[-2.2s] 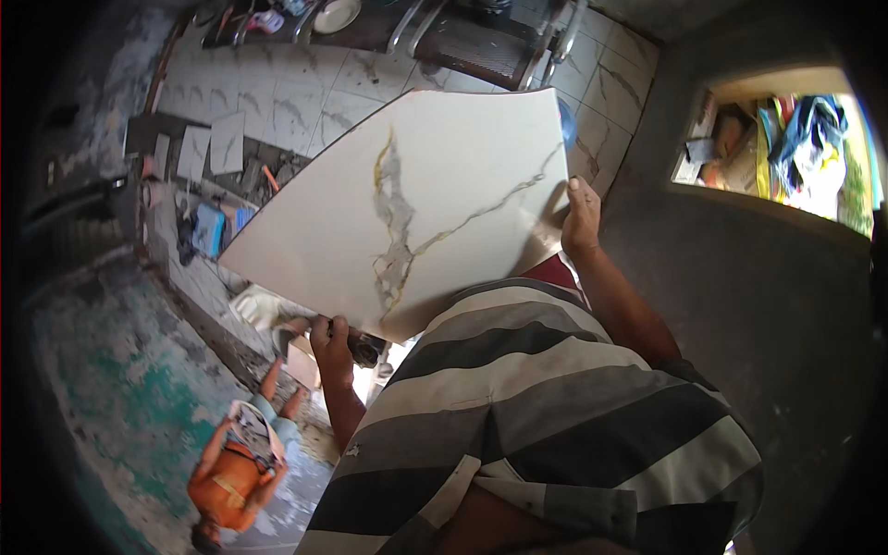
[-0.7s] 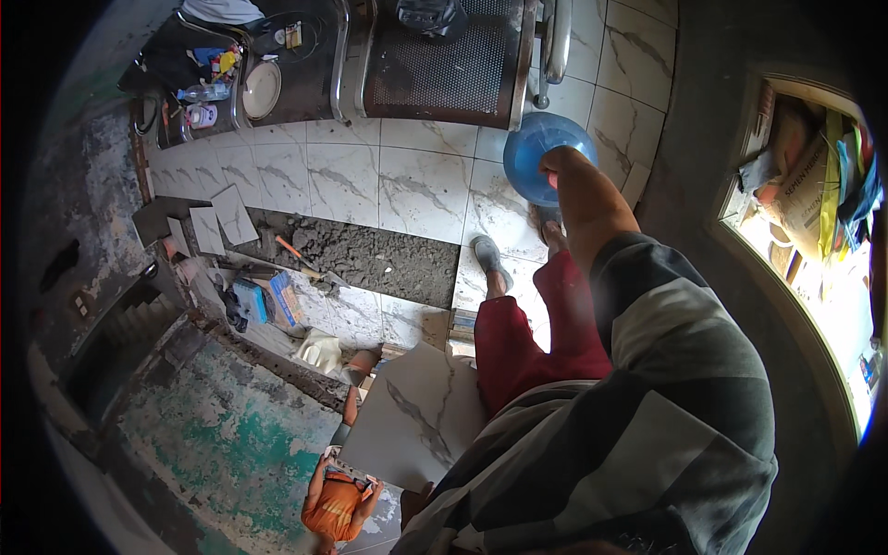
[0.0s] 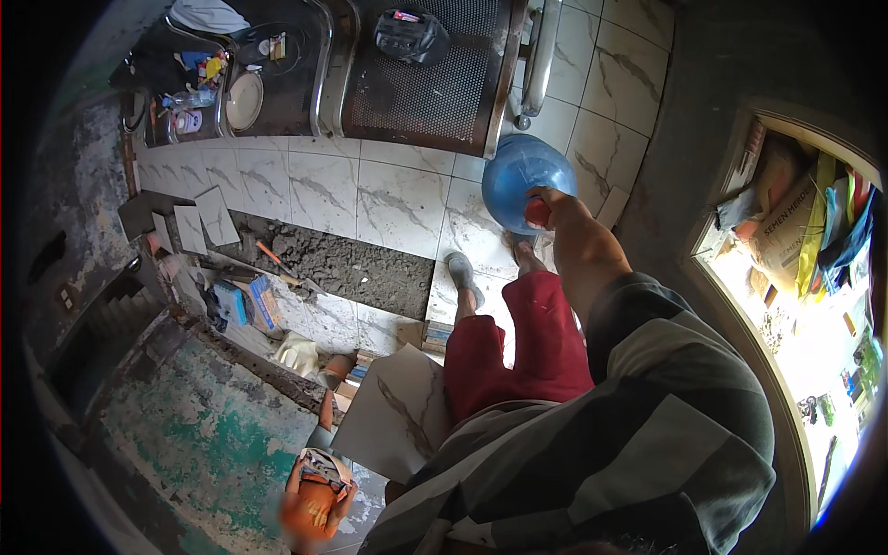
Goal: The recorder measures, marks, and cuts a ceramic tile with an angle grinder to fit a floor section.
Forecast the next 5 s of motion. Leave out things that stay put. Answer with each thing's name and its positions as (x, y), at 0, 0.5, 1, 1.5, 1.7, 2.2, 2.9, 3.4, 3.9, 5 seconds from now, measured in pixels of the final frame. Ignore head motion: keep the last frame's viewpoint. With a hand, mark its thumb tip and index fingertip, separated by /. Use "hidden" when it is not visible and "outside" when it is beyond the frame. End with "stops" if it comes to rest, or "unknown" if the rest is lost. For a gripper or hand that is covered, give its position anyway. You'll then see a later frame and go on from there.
large white marble-pattern tile: hidden (396, 409) (382, 388) (371, 377) (362, 372) (348, 330) (375, 312) (484, 327) (493, 266) (517, 244)
blue water jug with red cap: (529, 185) (555, 177) (565, 176) stops
tape measure with yellow blade: hidden hidden hidden hidden hidden hidden hidden (380, 348) (465, 213) (525, 198)
right hand: (525, 192)/(534, 198) (571, 187)/(574, 196) (583, 177)/(573, 195) (582, 183)/(579, 190) (580, 184)/(578, 190) (571, 173)/(576, 181) (488, 261)/(471, 248) (516, 339)/(513, 319) (487, 314)/(480, 303) (491, 277)/(482, 269)

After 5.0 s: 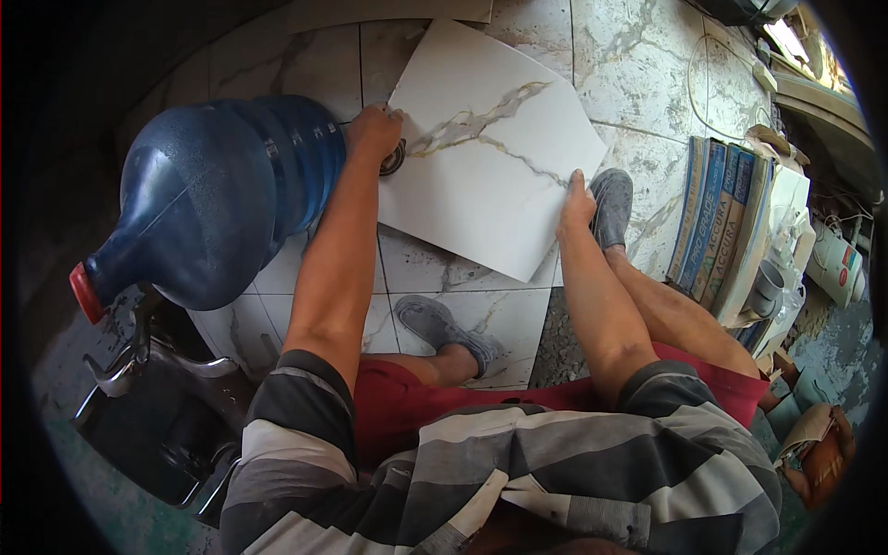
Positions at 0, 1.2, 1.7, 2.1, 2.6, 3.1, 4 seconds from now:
large white marble-pattern tile: (486, 146) (497, 168) (492, 180) (493, 162) (488, 164) (472, 211) (472, 211)
tape measure with yellow blade: (393, 157) (467, 105) (457, 109) (451, 103) (444, 96) (423, 262) (387, 260)
left hand: (404, 112)/(391, 113) (481, 77)/(473, 72) (503, 99)/(491, 94) (491, 80)/(487, 76) (481, 80)/(479, 76) (470, 220)/(465, 203) (432, 221)/(436, 223)
right hand: (582, 173)/(573, 184) (534, 244)/(526, 249) (508, 261)/(493, 270) (503, 244)/(494, 257) (503, 243)/(492, 265) (475, 238)/(484, 247) (435, 221)/(438, 224)

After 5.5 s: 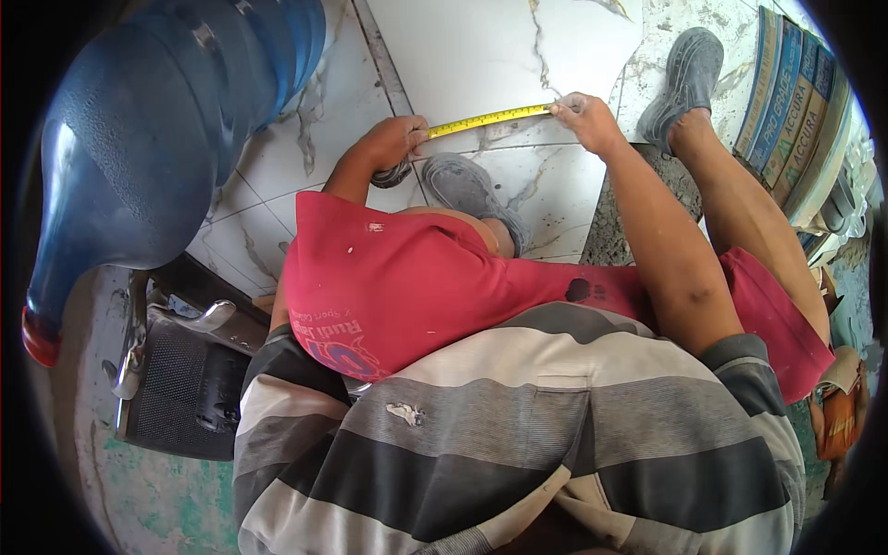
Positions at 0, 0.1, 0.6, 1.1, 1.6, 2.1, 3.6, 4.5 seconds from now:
right hand: (551, 109)/(557, 115) (549, 108)/(555, 115) (546, 107)/(552, 112) (522, 116)/(533, 116) stops

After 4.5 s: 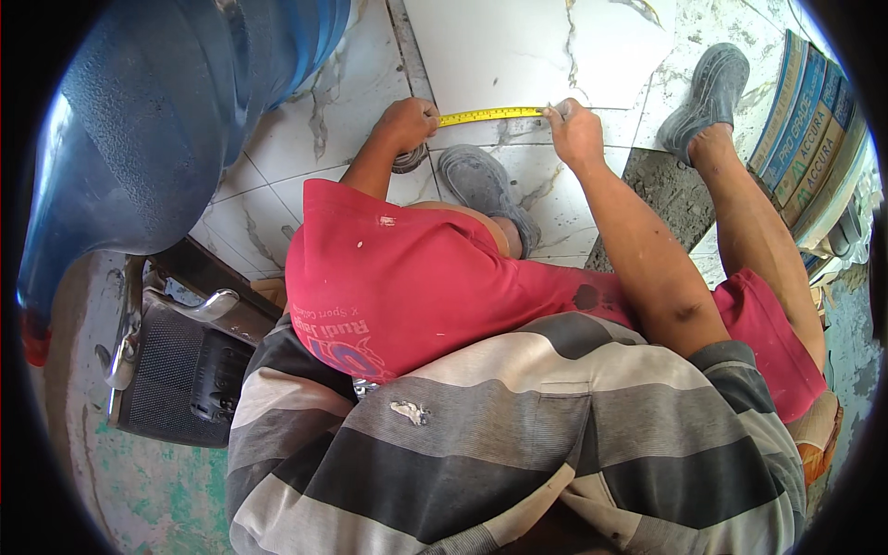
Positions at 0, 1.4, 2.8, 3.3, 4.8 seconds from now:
large white marble-pattern tile: (534, 42) (534, 42) (534, 42) (534, 42) outside
tape measure with yellow blade: (408, 158) (406, 158) (409, 158) (409, 159) (441, 62)
left hand: (434, 125)/(434, 126) (432, 127)/(432, 128) (433, 127)/(433, 126) (433, 127)/(433, 127) (417, 18)/(415, 22)
right hand: (546, 112)/(559, 119) (545, 117)/(555, 122) (547, 106)/(557, 112) (548, 113)/(556, 117) outside

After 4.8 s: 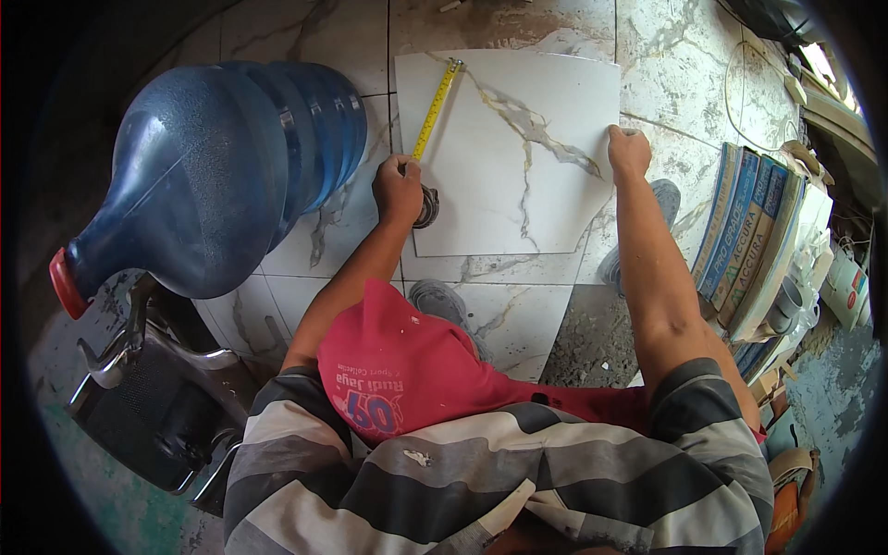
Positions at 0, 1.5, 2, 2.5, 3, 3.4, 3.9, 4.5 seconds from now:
large white marble-pattern tile: (506, 150) (527, 182) stops
tape measure with yellow blade: (425, 205) (410, 181) (391, 126) (391, 136) (385, 138) (369, 143) (372, 124) (376, 114)
left hand: (412, 165)/(410, 167) (459, 157)/(456, 157) (426, 101)/(419, 109) (446, 114)/(437, 118) (436, 116)/(427, 117) (418, 122)/(411, 124) (417, 95)/(413, 101) (418, 94)/(415, 98)
right hand: (611, 128)/(618, 136) (625, 102)/(622, 99) (602, 100)/(598, 100) (600, 98)/(596, 100) (577, 104)/(573, 105) (563, 108)/(562, 110) (562, 95)/(564, 94) (563, 93)/(565, 92)

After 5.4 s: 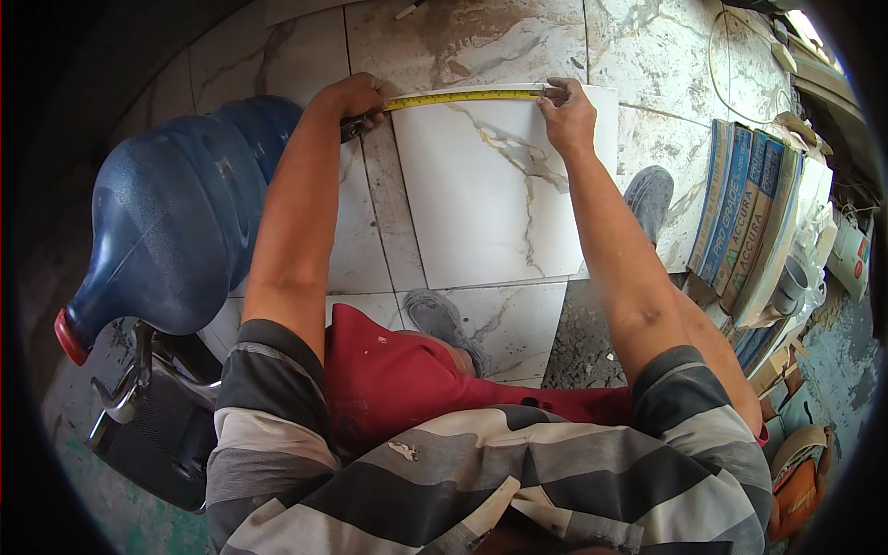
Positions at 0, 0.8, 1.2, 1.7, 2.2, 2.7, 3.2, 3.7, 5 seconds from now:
tape measure with yellow blade: (351, 128) (353, 131) (354, 132) (353, 127) (355, 130) (353, 127) (353, 132) (360, 288) (351, 272)
long narrow tile strip: (305, 8) (305, 8) (305, 8) (305, 8) (305, 8) (305, 8) (305, 8) (305, 8) (409, 91)
left hand: (384, 104)/(380, 108) (384, 105)/(382, 108) (384, 106)/(382, 108) (384, 106)/(383, 108) (388, 105)/(388, 106) (387, 104)/(385, 107) (386, 105)/(384, 107) (400, 257)/(404, 249) (341, 66)/(374, 56)
right hand: (540, 98)/(549, 82) (540, 96)/(543, 86) (540, 90)/(543, 81) (543, 91)/(544, 81) (544, 94)/(546, 83) (545, 91)/(546, 80) (540, 94)/(544, 84) (565, 94)/(571, 88) (477, 202)/(495, 149)

